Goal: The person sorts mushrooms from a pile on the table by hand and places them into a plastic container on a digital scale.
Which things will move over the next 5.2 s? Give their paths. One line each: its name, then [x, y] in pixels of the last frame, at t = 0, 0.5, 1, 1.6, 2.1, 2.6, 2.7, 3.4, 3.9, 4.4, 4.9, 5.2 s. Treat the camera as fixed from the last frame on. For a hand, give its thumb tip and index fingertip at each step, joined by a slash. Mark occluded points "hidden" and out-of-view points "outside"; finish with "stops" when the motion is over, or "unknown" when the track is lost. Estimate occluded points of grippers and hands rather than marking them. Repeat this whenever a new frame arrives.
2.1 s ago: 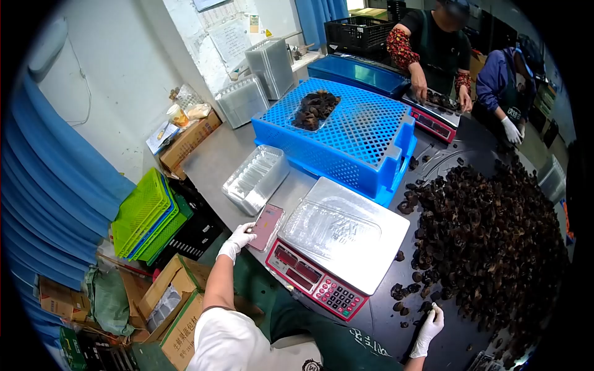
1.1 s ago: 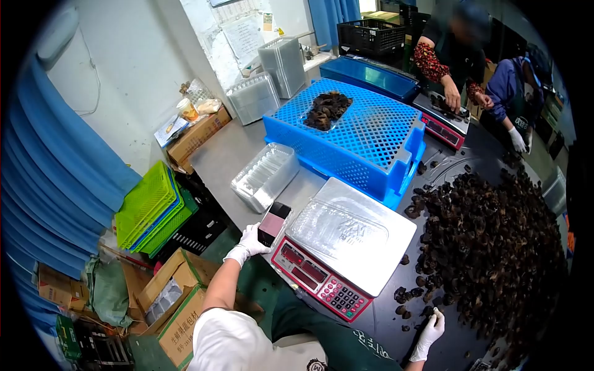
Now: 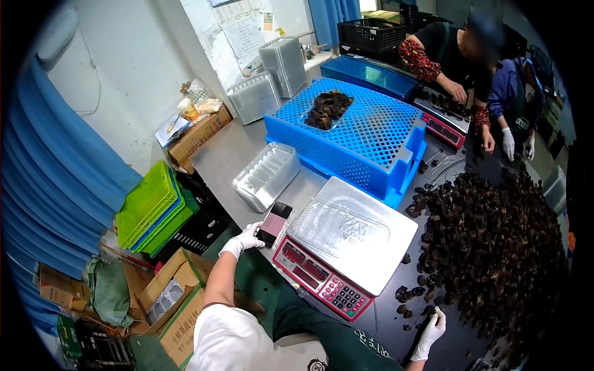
left hand: [264, 247]/[262, 222] [267, 247]/[262, 223] [266, 247]/[262, 223] [267, 246]/[262, 223] [266, 246]/[263, 223] [266, 246]/[263, 223] [267, 246]/[263, 223] [269, 214]/[267, 220] [259, 240]/[265, 225] stops

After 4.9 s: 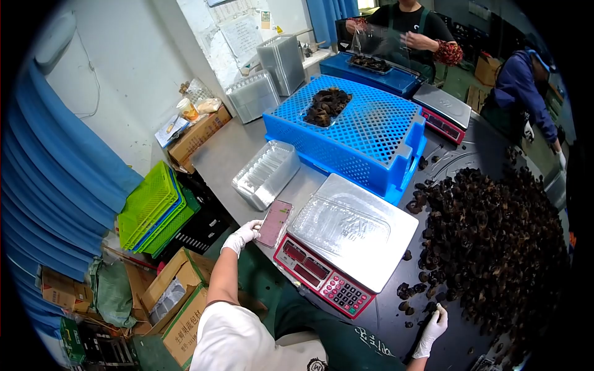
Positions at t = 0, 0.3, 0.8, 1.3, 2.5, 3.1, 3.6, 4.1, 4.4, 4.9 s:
left hand: [259, 238]/[264, 224] [261, 236]/[265, 224] [266, 225]/[265, 225] [269, 225]/[263, 225] [273, 236]/[261, 222] [269, 246]/[264, 223] [268, 247]/[263, 223] [265, 246]/[264, 222] [266, 244]/[264, 223] [270, 245]/[263, 223]

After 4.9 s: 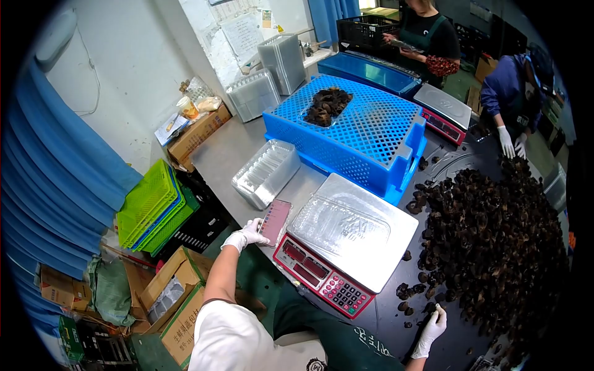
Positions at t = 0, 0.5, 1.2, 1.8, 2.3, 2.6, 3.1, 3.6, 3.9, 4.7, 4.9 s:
left hand: [269, 244]/[262, 222] [275, 236]/[262, 221] [267, 212]/[275, 196] [252, 223]/[253, 221] [259, 225]/[258, 219] [262, 222]/[263, 217] [263, 222]/[266, 218] [262, 222]/[266, 219] [262, 220]/[266, 218] [276, 212]/[270, 213] [278, 213]/[270, 212]

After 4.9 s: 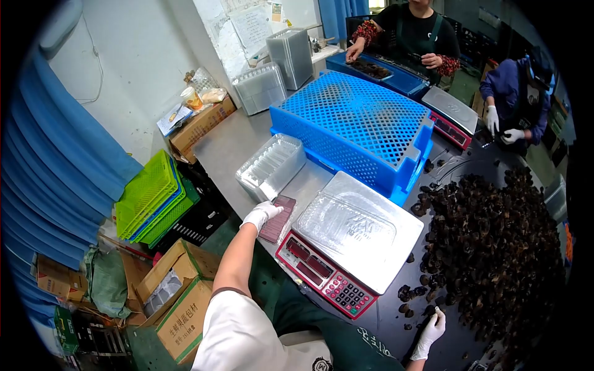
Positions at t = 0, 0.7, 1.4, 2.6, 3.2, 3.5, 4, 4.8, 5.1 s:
handful of dark brown wood ear mushrooms: hidden hidden hidden hidden hidden [424, 321] [423, 333] [433, 334] [434, 332]
left hand: [281, 209]/[273, 208] [292, 220]/[277, 210] [290, 221]/[277, 210] [404, 320]/[421, 297] [407, 308]/[417, 300] [397, 318]/[408, 309] [399, 313]/[411, 303] [405, 300]/[409, 298] [423, 357]/[434, 352]
right hand: [436, 314]/[437, 310] [436, 314]/[437, 310] [436, 314]/[437, 310] [419, 307]/[432, 292] [425, 299]/[437, 287] [407, 333]/[410, 328] [443, 315]/[451, 309] [440, 332]/[440, 330] [462, 353]/[465, 349]

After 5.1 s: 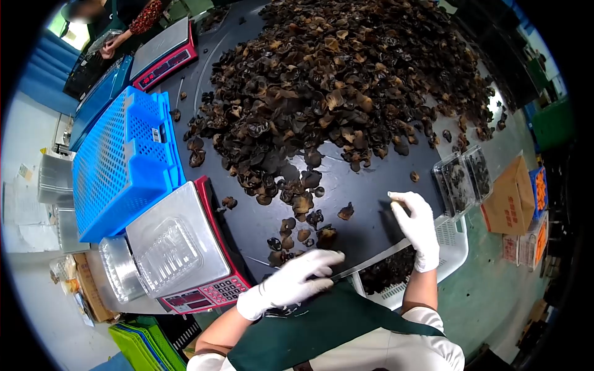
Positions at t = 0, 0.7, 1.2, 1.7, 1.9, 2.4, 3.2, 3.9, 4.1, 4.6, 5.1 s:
handful of dark brown wood ear mushrooms: [327, 236] [327, 236] [327, 236] [327, 236] [325, 237] [334, 227] [342, 215] [371, 211] [374, 214] [350, 219] [290, 260]
left hand: [331, 283]/[341, 262] [280, 260]/[280, 245] [284, 279]/[267, 244] [260, 244]/[258, 218] [267, 240]/[260, 214] [315, 259]/[318, 225] [268, 247]/[271, 237] [264, 248]/[264, 237] [264, 252]/[265, 237] [274, 248]/[275, 242] [282, 242]/[300, 239]
right hand: [394, 204]/[393, 196] [376, 221]/[379, 210] [325, 187]/[316, 173] [290, 251]/[277, 240] [330, 245]/[319, 231] [384, 230]/[381, 211] [347, 220]/[349, 212] [375, 200]/[370, 189] [383, 198]/[370, 190] [366, 211]/[347, 195] [313, 262]/[299, 232]

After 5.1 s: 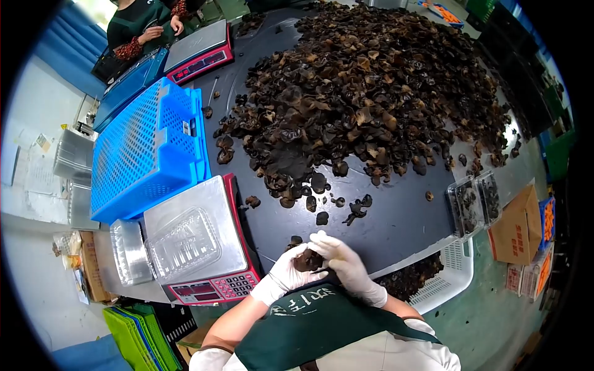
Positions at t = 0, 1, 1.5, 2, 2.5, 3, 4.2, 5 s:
handful of dark brown wood ear mushrooms: [308, 261] [181, 241] stops
small bunch of dark wood ear mushrooms: hidden [363, 205] [375, 218] [398, 213] [318, 243] [300, 229] [309, 258] [167, 250]
left hand: [301, 244]/[318, 243] [230, 239]/[222, 225] [311, 215]/[316, 197] [307, 219]/[307, 216] [307, 230]/[322, 229] [313, 228]/[312, 224] [300, 238]/[316, 237] [176, 251]/[167, 242]
right hand: [330, 264]/[320, 235] [370, 214]/[370, 206] [378, 219]/[371, 210] [401, 217]/[398, 210] [352, 238]/[351, 222] [353, 240]/[359, 240] [319, 258]/[316, 250] [299, 280]/[287, 262]

